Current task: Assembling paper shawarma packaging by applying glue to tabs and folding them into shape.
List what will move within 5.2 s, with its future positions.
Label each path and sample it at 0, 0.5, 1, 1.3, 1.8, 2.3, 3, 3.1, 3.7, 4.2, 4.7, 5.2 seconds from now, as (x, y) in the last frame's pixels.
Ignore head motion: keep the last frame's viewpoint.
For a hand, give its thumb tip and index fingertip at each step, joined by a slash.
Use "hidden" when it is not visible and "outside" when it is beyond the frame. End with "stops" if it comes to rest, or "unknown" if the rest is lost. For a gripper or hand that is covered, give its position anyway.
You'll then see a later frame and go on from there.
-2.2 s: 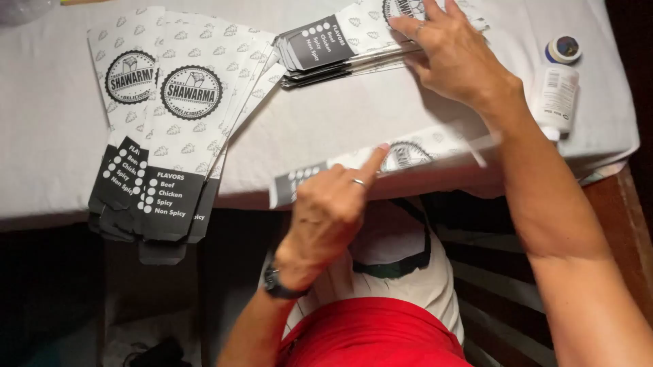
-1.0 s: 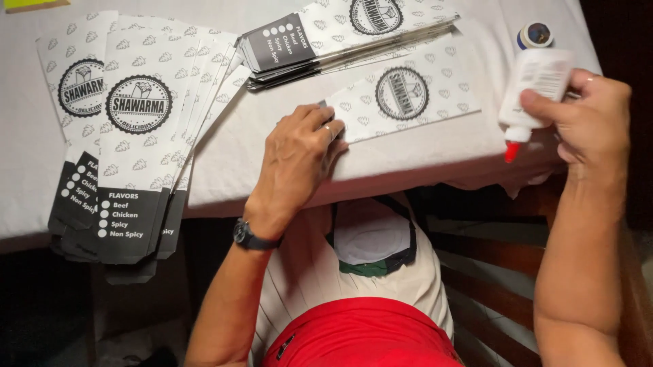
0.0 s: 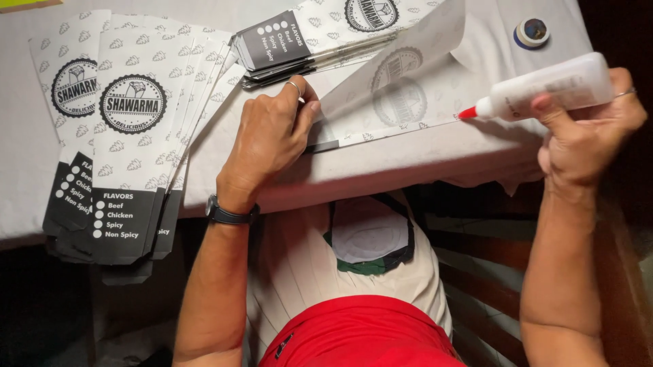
white glue bottle with red nozzle: (543, 90) (450, 107) (355, 112) (524, 77) (511, 85) stops
printed shawarma paper sleeve: (375, 102) (373, 97) (364, 79) (373, 102) (358, 108) (359, 107) (357, 107) (355, 107) (356, 111) (355, 108) (345, 161) (130, 101)
printed shawarma paper sleeve: (345, 21) (345, 21) (345, 21) (345, 21) (345, 21) (345, 21) (345, 21) (345, 21) (345, 21) (345, 21) (370, 29) (378, 99)
left hand: (313, 102)/(304, 103) (311, 95)/(304, 104) (306, 93)/(302, 99) (337, 146)/(331, 136) (300, 140)/(300, 135) (293, 147)/(299, 146) (294, 151)/(310, 148) (292, 151)/(308, 146) (318, 134)/(278, 100) (315, 147)/(252, 105) (315, 176)/(333, 149) (104, 115)/(54, 78)
right hand: (533, 92)/(584, 97) (442, 117)/(475, 105) (360, 121)/(385, 106) (532, 62)/(568, 48) (435, 124)/(431, 119) (439, 118)/(435, 113) (377, 116)/(369, 83) (364, 126)/(356, 73) (374, 136)/(361, 73) (504, 106)/(489, 40) (411, 41)/(381, 35) (503, 90)/(552, 49)

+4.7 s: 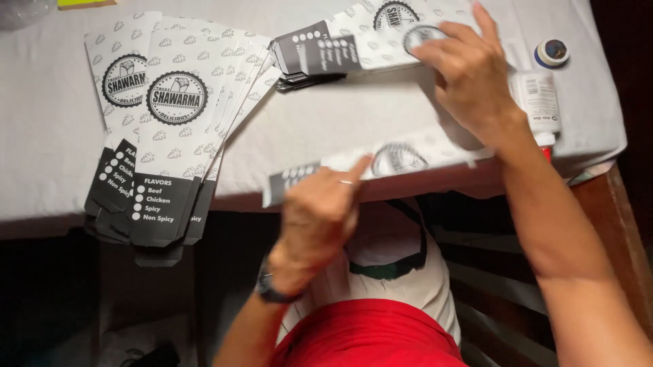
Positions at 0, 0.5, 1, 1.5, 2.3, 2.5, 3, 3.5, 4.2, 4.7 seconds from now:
white glue bottle with red nozzle: (537, 104) (538, 106) (609, 96) (567, 115) (578, 110) (546, 112) (376, 126) (546, 104) (541, 103) (541, 103)
printed shawarma paper sleeve: (377, 166) (182, 100) (189, 92) stops
printed shawarma paper sleeve: (400, 47) (401, 112) (401, 115) (398, 114) (400, 112) (401, 108) (404, 89) (402, 112) stops
left hand: (348, 179)/(367, 154) (154, 113)/(116, 76) (339, 139)/(346, 126) (363, 142)/(362, 135) (348, 105)/(340, 109) (348, 103)/(338, 109) (344, 98)/(338, 106) (362, 142)/(358, 145) (365, 137)/(357, 143) (337, 164)/(334, 153)
right hand: (440, 60)/(412, 53) (525, 109)/(573, 73) (615, 95)/(633, 70) (546, 127)/(631, 111) (556, 112)/(608, 119) (525, 116)/(567, 107) (359, 143)/(392, 133) (548, 94)/(583, 73) (463, 127)/(456, 128) (423, 129)/(440, 73)

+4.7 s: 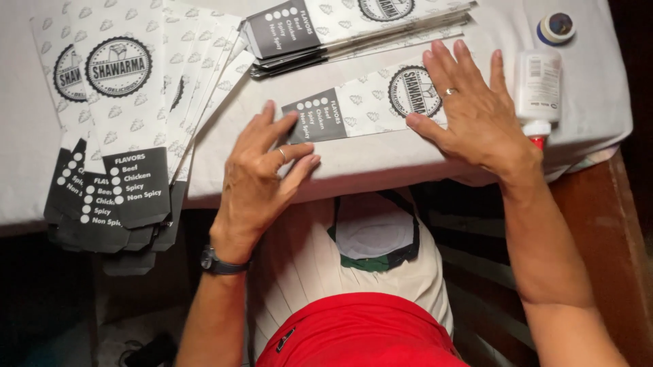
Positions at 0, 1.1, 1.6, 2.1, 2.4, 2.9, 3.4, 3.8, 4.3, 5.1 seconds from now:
white glue bottle with red nozzle: (538, 92) (538, 92) (543, 86) (615, 76) (564, 93) (593, 87) (427, 123) (391, 108) (542, 100) (544, 93)
printed shawarma paper sleeve: (392, 100) (359, 163) (140, 112) stops
printed shawarma paper sleeve: (359, 13) (361, 6) (396, 103) (395, 101) (395, 103) (396, 100) (395, 87) (395, 68) (393, 105) (395, 103)
left hand: (316, 158)/(312, 146) (315, 183)/(337, 165) (105, 130)/(75, 97) (350, 146)/(347, 138) (347, 127)/(335, 128) (334, 106)/(325, 111) (327, 102)/(323, 113) (329, 106)/(327, 114) (351, 138)/(339, 145) (324, 137)/(330, 151)
right hand: (409, 116)/(428, 52) (399, 36)/(382, 13) (544, 80)/(554, 57) (612, 84)/(645, 48) (555, 97)/(613, 87) (582, 88)/(641, 80) (421, 133)/(456, 122) (395, 116)/(409, 98) (539, 75)/(543, 64) (458, 105)/(453, 106)

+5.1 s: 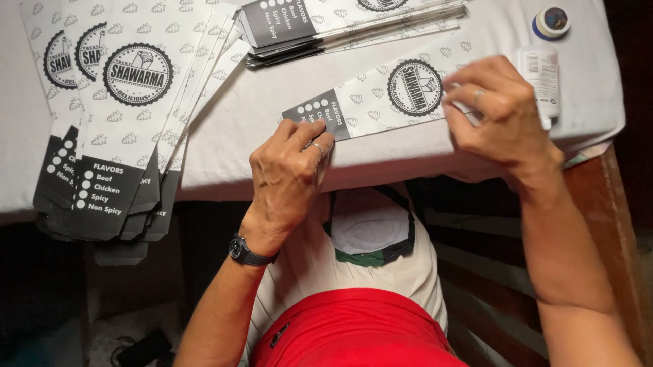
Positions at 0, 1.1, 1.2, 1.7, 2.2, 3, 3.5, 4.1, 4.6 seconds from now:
white glue bottle with red nozzle: (540, 82) (540, 82) (540, 82) (540, 82) (540, 82) (596, 78) (530, 89) (575, 90) (477, 101)
printed shawarma paper sleeve: (391, 97) (388, 97) (388, 99) (385, 108) (154, 89) (134, 108) stops
printed shawarma paper sleeve: (357, 6) (357, 6) (357, 6) (357, 6) (372, 14) (391, 97) (387, 100) (390, 99) (385, 91)
left hand: (319, 129)/(324, 143) (380, 146)/(286, 88) (394, 157)/(316, 75) (383, 171)/(366, 116) (113, 114)/(50, 82) (342, 136)/(340, 125) (331, 112)/(322, 116) (326, 101)/(316, 108) (320, 94)/(314, 107)
right hand: (453, 99)/(448, 101) (398, 123)/(438, 39) (398, 124)/(437, 41) (482, 67)/(455, 40) (419, 36)/(388, 31) (587, 72)/(609, 69) (526, 100)/(577, 82) (567, 93)/(621, 93) (478, 107)/(521, 94)

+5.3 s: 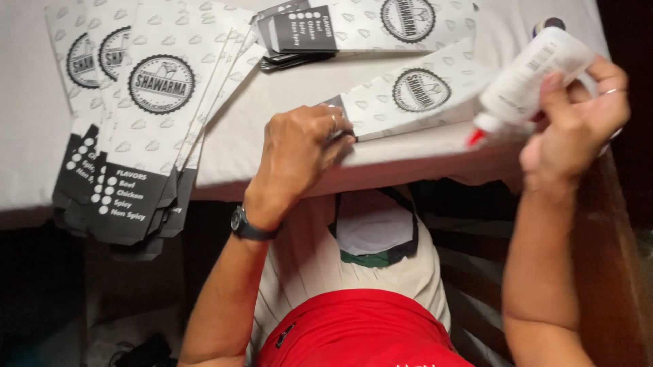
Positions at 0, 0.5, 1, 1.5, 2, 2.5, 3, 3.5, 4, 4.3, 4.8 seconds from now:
white glue bottle with red nozzle: (533, 80) (549, 87) (549, 87) (549, 87) (549, 87) (549, 87) (549, 87) (549, 87) (559, 93) (620, 78) (611, 95)
printed shawarma paper sleeve: (396, 101) (399, 103) (400, 102) (389, 104) (394, 106) (385, 106) (323, 138) (138, 103) stops
printed shawarma paper sleeve: (380, 22) (380, 22) (380, 22) (380, 22) (380, 22) (380, 22) (380, 21) (393, 100) (393, 103) (391, 104) (391, 108)
left hand: (351, 138)/(347, 135) (352, 137)/(349, 141) (354, 138)/(348, 139) (355, 159)/(350, 140) (404, 113)/(397, 69) (387, 160)/(370, 102) (281, 151)/(271, 117) (129, 109)/(124, 92) (351, 139)/(348, 123) (350, 141)/(347, 128) (363, 144)/(349, 132)
right hand: (545, 75)/(583, 63) (461, 118)/(460, 115) (470, 116)/(465, 116) (385, 126)/(378, 88) (421, 125)/(433, 59) (474, 100)/(462, 53) (403, 54)/(395, 25) (461, 109)/(456, 89) (540, 102)/(559, 81) (624, 86)/(615, 79) (604, 106)/(648, 83)

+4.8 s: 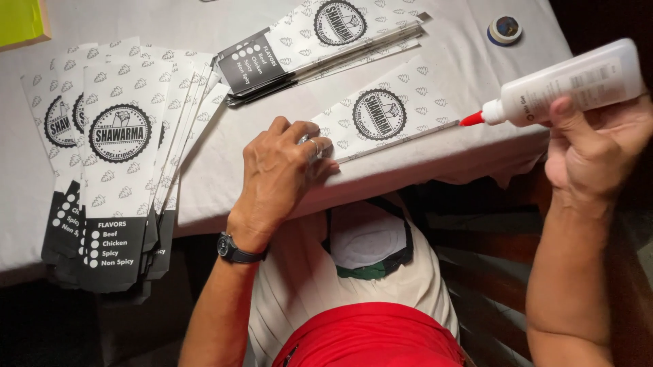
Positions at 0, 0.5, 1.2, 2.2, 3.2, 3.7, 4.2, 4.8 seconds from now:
white glue bottle with red nozzle: (563, 88) (490, 106) (391, 131) (495, 84) (487, 93) stops
printed shawarma paper sleeve: (358, 124) (360, 125) (344, 108) (351, 122) (348, 125) (347, 127) (358, 126) (347, 127)
left hand: (336, 162)/(320, 153) (306, 130)/(301, 135) (295, 107)/(290, 117) (329, 163)/(312, 158) (284, 166)/(297, 167) (292, 170)/(308, 164) (359, 127)/(349, 85) (333, 156)/(284, 117)
right hand: (560, 98)/(600, 70) (481, 113)/(517, 107) (386, 146)/(414, 122) (501, 64)/(506, 49) (418, 128)/(417, 126) (364, 141)/(355, 86) (373, 142)/(358, 83) (368, 185)/(372, 89)

